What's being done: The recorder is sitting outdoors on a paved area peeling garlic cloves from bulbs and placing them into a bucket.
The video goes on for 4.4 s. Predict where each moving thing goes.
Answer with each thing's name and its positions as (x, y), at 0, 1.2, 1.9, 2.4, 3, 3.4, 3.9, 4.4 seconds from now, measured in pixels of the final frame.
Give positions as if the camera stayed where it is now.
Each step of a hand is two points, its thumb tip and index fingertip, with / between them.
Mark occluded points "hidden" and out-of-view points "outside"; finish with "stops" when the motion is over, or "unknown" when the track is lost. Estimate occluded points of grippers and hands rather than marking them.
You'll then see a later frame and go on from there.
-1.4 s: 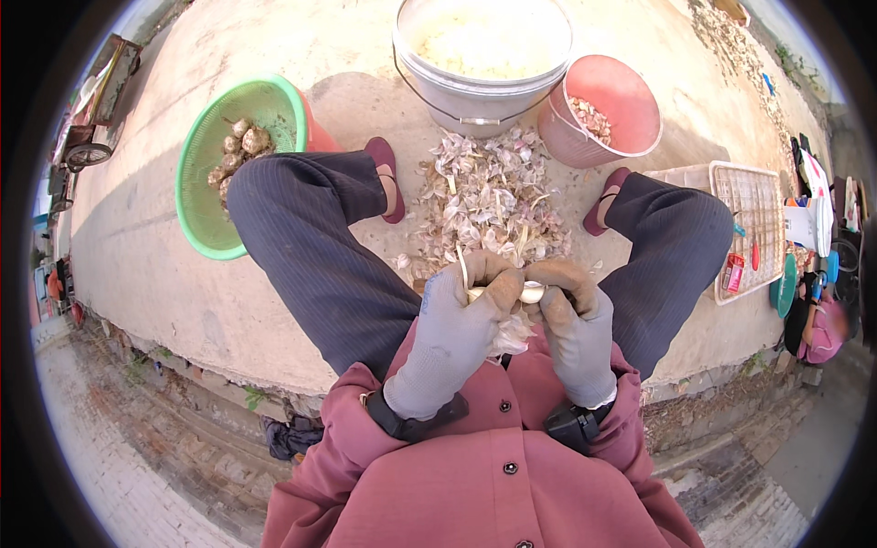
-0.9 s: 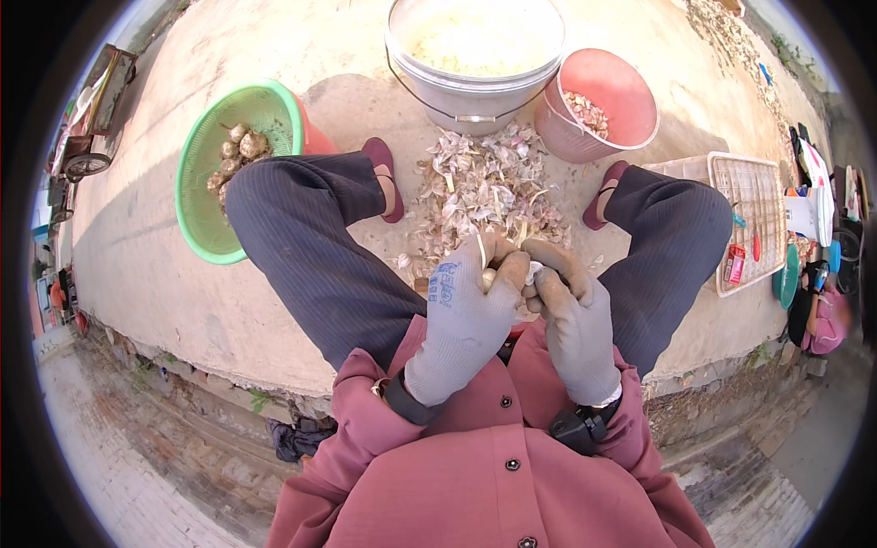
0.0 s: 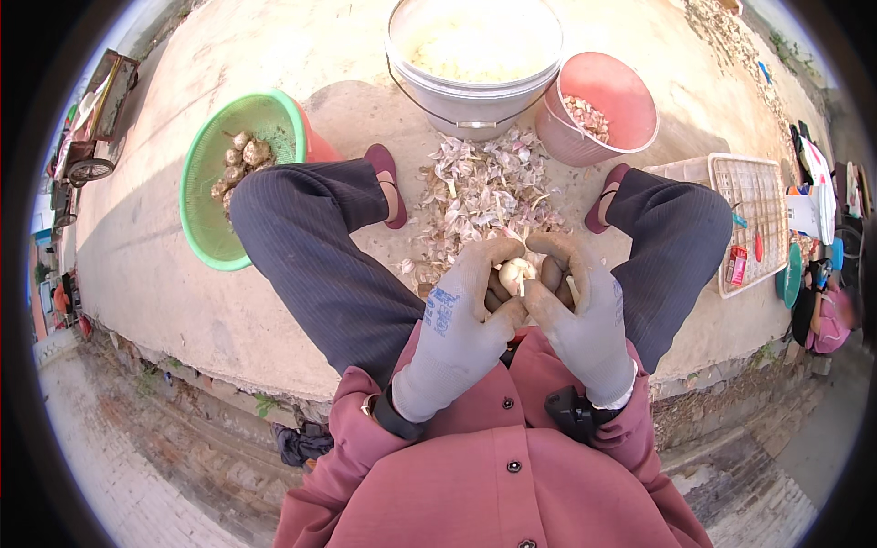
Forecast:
partly peeled garlic cloves: (517, 275) (523, 303) (504, 296) (500, 294) (494, 287) (450, 269) (472, 283) (524, 303)
left hand: (518, 300)/(515, 249) (517, 328)/(527, 272) (502, 312)/(512, 265) (500, 303)/(501, 263) (495, 294)/(492, 261) (463, 274)/(451, 246) (473, 286)/(470, 252) (503, 306)/(510, 270)
right hand: (530, 289)/(535, 246) (533, 296)/(530, 279) (526, 293)/(518, 274) (539, 284)/(519, 273) (519, 295)/(510, 281) (527, 296)/(509, 281) (534, 276)/(515, 287) (548, 256)/(497, 266)

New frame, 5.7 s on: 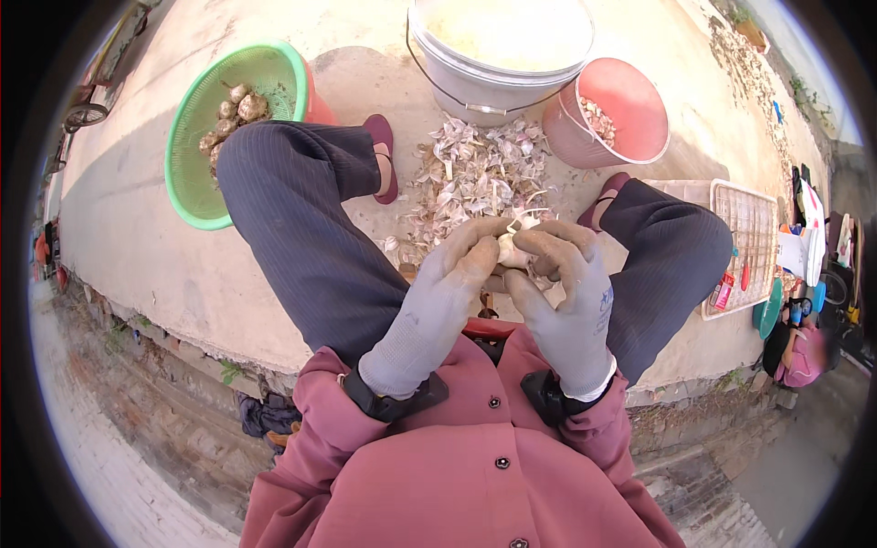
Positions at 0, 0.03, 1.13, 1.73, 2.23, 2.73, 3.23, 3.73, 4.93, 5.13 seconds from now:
partly peeled garlic cloves: (513, 251) (514, 253) (507, 256) (510, 266) (514, 262) (519, 272) (514, 263) (520, 261) (507, 268) (515, 272)
left hand: (484, 238)/(505, 226) (493, 242)/(508, 231) (505, 269)/(503, 232) (509, 290)/(506, 250) (515, 287)/(507, 246) (514, 296)/(517, 255) (516, 291)/(508, 250) (515, 288)/(517, 231) (514, 291)/(504, 248) (516, 300)/(510, 246)
right hand: (520, 275)/(522, 239) (521, 276)/(525, 240) (530, 291)/(534, 257) (533, 289)/(538, 263) (531, 300)/(536, 271) (541, 288)/(544, 259) (536, 294)/(540, 274) (555, 285)/(545, 276) (556, 293)/(555, 277) (546, 289)/(554, 256)

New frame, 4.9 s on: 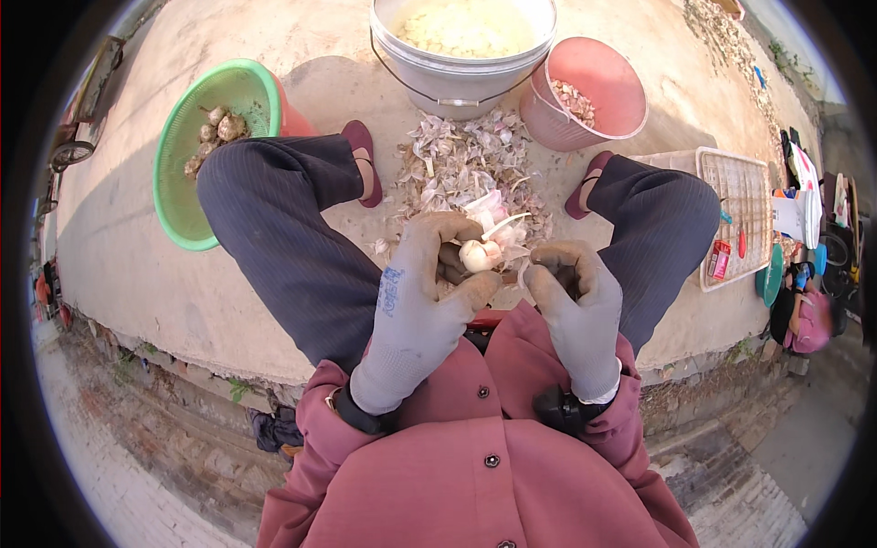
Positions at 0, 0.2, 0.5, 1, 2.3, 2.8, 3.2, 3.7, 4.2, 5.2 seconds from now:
partly peeled garlic cloves: (478, 255) (486, 257) (490, 264) (471, 247) (504, 299) (501, 295) (486, 295) (472, 287) (473, 291) (476, 294)
left hand: (488, 276)/(473, 234) (491, 286)/(479, 232) (496, 295)/(485, 249) (471, 270)/(466, 220) (502, 316)/(506, 268) (499, 312)/(506, 270) (485, 313)/(479, 270) (473, 288)/(469, 259) (461, 282)/(467, 254) (488, 297)/(489, 291)
right hand: (534, 274)/(532, 258) (520, 271)/(523, 236) (513, 278)/(515, 254) (510, 308)/(515, 289) (520, 270)/(508, 274) (518, 262)/(506, 268) (518, 255)/(490, 279) (505, 277)/(476, 277) (520, 281)/(476, 262) (538, 281)/(507, 269)

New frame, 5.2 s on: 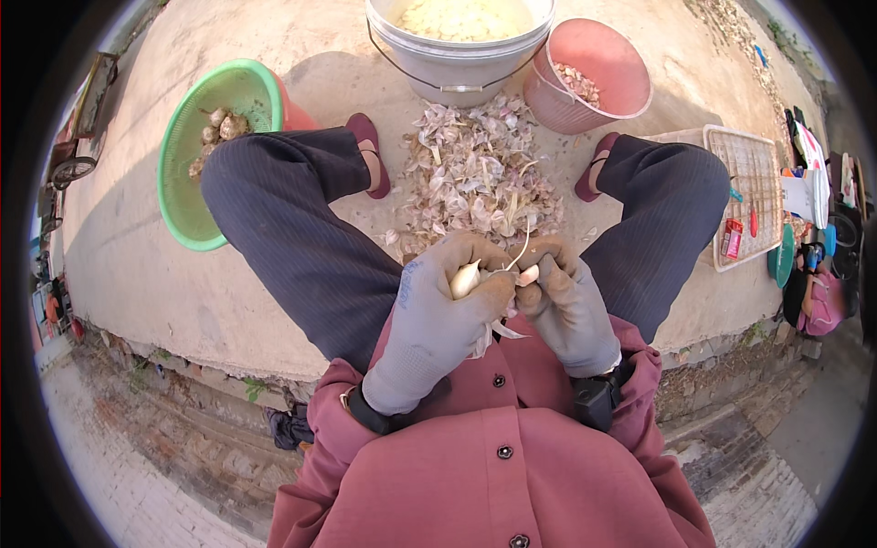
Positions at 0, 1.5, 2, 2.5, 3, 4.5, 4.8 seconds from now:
partly peeled garlic cloves: (491, 278) (506, 224) hidden hidden hidden (500, 225) (506, 230)
left hand: (503, 280)/(504, 274) (506, 265)/(501, 209) (531, 234)/(529, 199) (574, 211)/(557, 211) (533, 228)/(524, 214) (472, 195)/(502, 208) (488, 194)/(505, 195)
right hand: (553, 262)/(521, 251) (504, 216)/(495, 194) (382, 151)/(365, 151) (371, 156)/(355, 151) (522, 257)/(512, 217) (512, 213)/(509, 188) (524, 259)/(520, 216)

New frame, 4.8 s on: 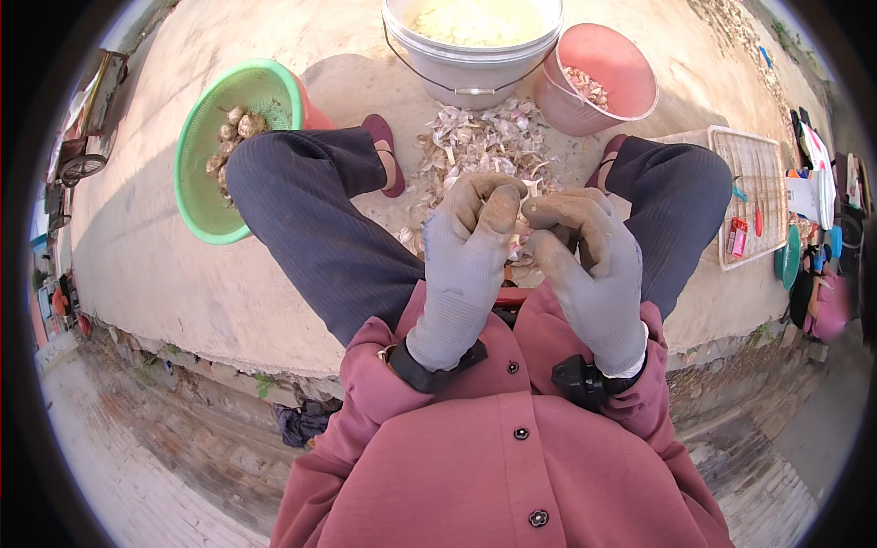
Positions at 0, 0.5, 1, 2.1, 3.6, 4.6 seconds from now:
partly peeled garlic cloves: (522, 219) (519, 208) (528, 211) (540, 236) (537, 260) (518, 264)
left hand: (506, 184)/(521, 188) (536, 208)/(528, 182) (523, 223)/(527, 192) (523, 237)/(526, 236) (530, 250)/(531, 239) (486, 190)/(508, 196)
right hand: (538, 246)/(535, 207) (538, 237)/(533, 205) (550, 217)/(540, 202) (551, 243)/(537, 209) (546, 237)/(525, 209) (500, 281)/(497, 233)

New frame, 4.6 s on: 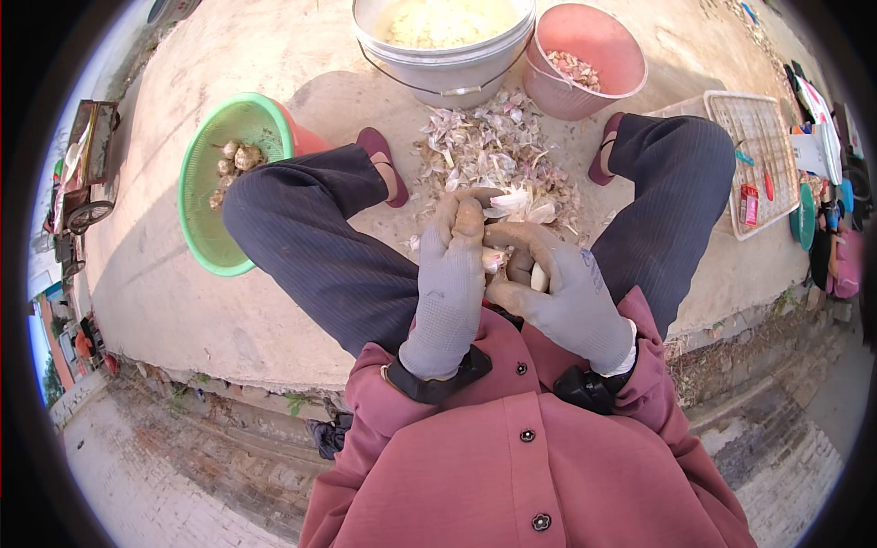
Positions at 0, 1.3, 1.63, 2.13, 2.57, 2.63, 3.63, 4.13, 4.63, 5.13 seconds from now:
partly peeled garlic cloves: (515, 267) (595, 226) (583, 216) outside hidden hidden hidden hidden hidden hidden
whole unpeeled garlic bulb: hidden hidden hidden (186, 201) (221, 209) (225, 208) (428, 152) (513, 255) (489, 253) (487, 260)
left hand: (470, 197)/(498, 198) (546, 310)/(534, 310) (504, 258)/(501, 232) (227, 210)/(237, 193) (244, 214)/(235, 203) (254, 204)/(242, 190) (446, 195)/(420, 108) (524, 279)/(526, 220) (515, 271)/(505, 226) (510, 271)/(499, 224)
right hand: (498, 287)/(490, 237) (610, 191)/(580, 207) (598, 189)/(573, 190) outside (581, 54)/(546, 49) (569, 92)/(539, 88) (454, 167)/(470, 164) (511, 271)/(514, 257) (500, 264)/(495, 254) (507, 254)/(500, 247)

